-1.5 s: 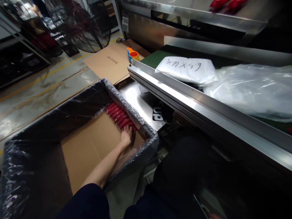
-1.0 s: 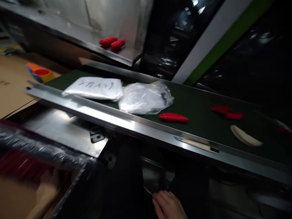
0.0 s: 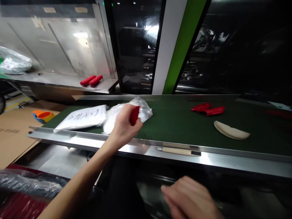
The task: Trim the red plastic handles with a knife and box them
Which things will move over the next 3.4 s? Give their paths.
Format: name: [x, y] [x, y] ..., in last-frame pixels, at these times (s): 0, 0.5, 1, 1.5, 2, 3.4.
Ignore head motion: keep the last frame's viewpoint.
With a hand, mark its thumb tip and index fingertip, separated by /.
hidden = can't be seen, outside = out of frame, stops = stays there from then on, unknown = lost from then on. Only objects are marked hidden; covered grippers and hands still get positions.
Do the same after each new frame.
red plastic handle: [135, 115] [117, 193] [116, 200] [126, 199] [144, 209] [157, 192]
small clear plastic bag: hidden hidden hidden [128, 178] [144, 209] [153, 194]
left hand: [139, 122]/[141, 116] [125, 173]/[121, 176] [119, 186]/[119, 190] [130, 186]/[126, 189] [142, 215]/[140, 195] [144, 199]/[147, 199]

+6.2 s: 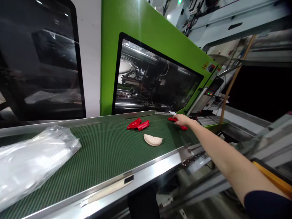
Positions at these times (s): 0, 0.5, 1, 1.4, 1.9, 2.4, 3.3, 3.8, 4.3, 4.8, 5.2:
red plastic handle: [172, 120] [171, 121] [126, 137] hidden hidden hidden hidden hidden hidden hidden hidden
red plastic handle: [183, 128] [183, 128] [139, 137] [128, 147] [115, 158] stops
knife with cream handle: [107, 191] [107, 191] [107, 191] [107, 191] [100, 205] outside outside outside outside outside outside
right hand: [173, 123]/[173, 120] [169, 121]/[171, 120] [127, 143]/[125, 138] [85, 173]/[73, 174] [104, 217]/[90, 216] outside unknown

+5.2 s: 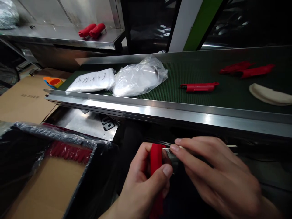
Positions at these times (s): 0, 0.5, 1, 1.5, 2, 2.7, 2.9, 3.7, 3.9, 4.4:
red plastic handle: [156, 176] [156, 178] [155, 182] [157, 182] [164, 178] [154, 192] [154, 193] [158, 189] [153, 151] [152, 142]
knife with cream handle: [198, 150] [199, 150] [187, 152] [175, 155] [179, 141] [205, 142] [205, 142] [212, 151] [186, 148] [171, 168]
left hand: [171, 162]/[164, 160] [170, 167]/[165, 167] [167, 167]/[169, 171] [166, 166]/[169, 166] [172, 186]/[175, 178] [160, 158]/[188, 180] [160, 161]/[187, 184] [165, 153]/[191, 171] [150, 128]/[166, 125] [145, 120]/[160, 115]
right hand: [187, 161]/[172, 150] [187, 163]/[173, 152] [192, 164]/[177, 154] [190, 166]/[176, 157] [192, 156]/[181, 144] [194, 162]/[178, 156] [192, 158]/[179, 155] [186, 140]/[184, 146] [188, 156]/[183, 136] [175, 177]/[159, 170]

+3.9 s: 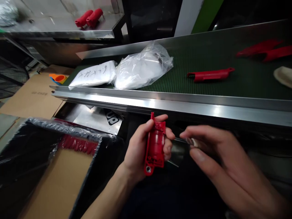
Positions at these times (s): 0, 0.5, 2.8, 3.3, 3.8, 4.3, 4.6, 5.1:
red plastic handle: [156, 145] [155, 136] [178, 76] stops
red plastic handle: [211, 75] [211, 75] [187, 135] [165, 166] [164, 168] [161, 161] [157, 148] [156, 155]
knife with cream handle: [192, 142] [175, 163] [250, 153] [181, 130] [177, 135] [204, 151] [200, 167] [184, 139]
left hand: [152, 121]/[170, 118] [147, 112]/[162, 106] [176, 113]/[178, 107] [161, 134]/[175, 142] [161, 138]/[173, 147] [160, 131]/[168, 139] [155, 121]/[165, 130] [173, 132]/[166, 131]
right hand: [194, 150]/[189, 129] [179, 172]/[161, 164] [244, 159]/[238, 146] [198, 142]/[183, 131] [192, 143]/[177, 133] [188, 159]/[172, 150] [185, 173]/[168, 166] [201, 152]/[187, 142]

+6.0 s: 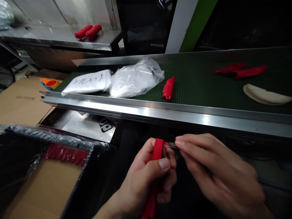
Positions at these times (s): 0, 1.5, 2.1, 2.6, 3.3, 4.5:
red plastic handle: [154, 176] [159, 185] [163, 181] [159, 184] [142, 145] [115, 146]
knife with cream handle: [174, 145] [203, 145] [203, 143] [185, 155] [160, 171] hidden
left hand: [168, 161]/[171, 162] [166, 154]/[179, 164] [171, 151]/[194, 181] [164, 154]/[176, 164] [137, 121]/[150, 115] [118, 132]/[124, 136]
right hand: [188, 156]/[177, 145] [193, 158]/[182, 152] [193, 154]/[181, 149] [210, 142]/[219, 127] [166, 178]/[149, 177] unknown

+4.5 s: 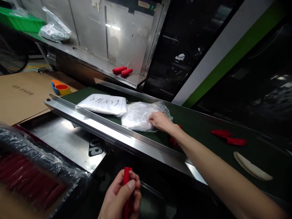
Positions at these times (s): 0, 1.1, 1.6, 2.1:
red plastic handle: [127, 192] [157, 210] [178, 217] outside
small clear plastic bag: hidden outside [159, 201] [166, 216]
left hand: [137, 175]/[137, 179] [153, 215]/[152, 189] [150, 188]/[145, 191] [151, 199]/[153, 204]

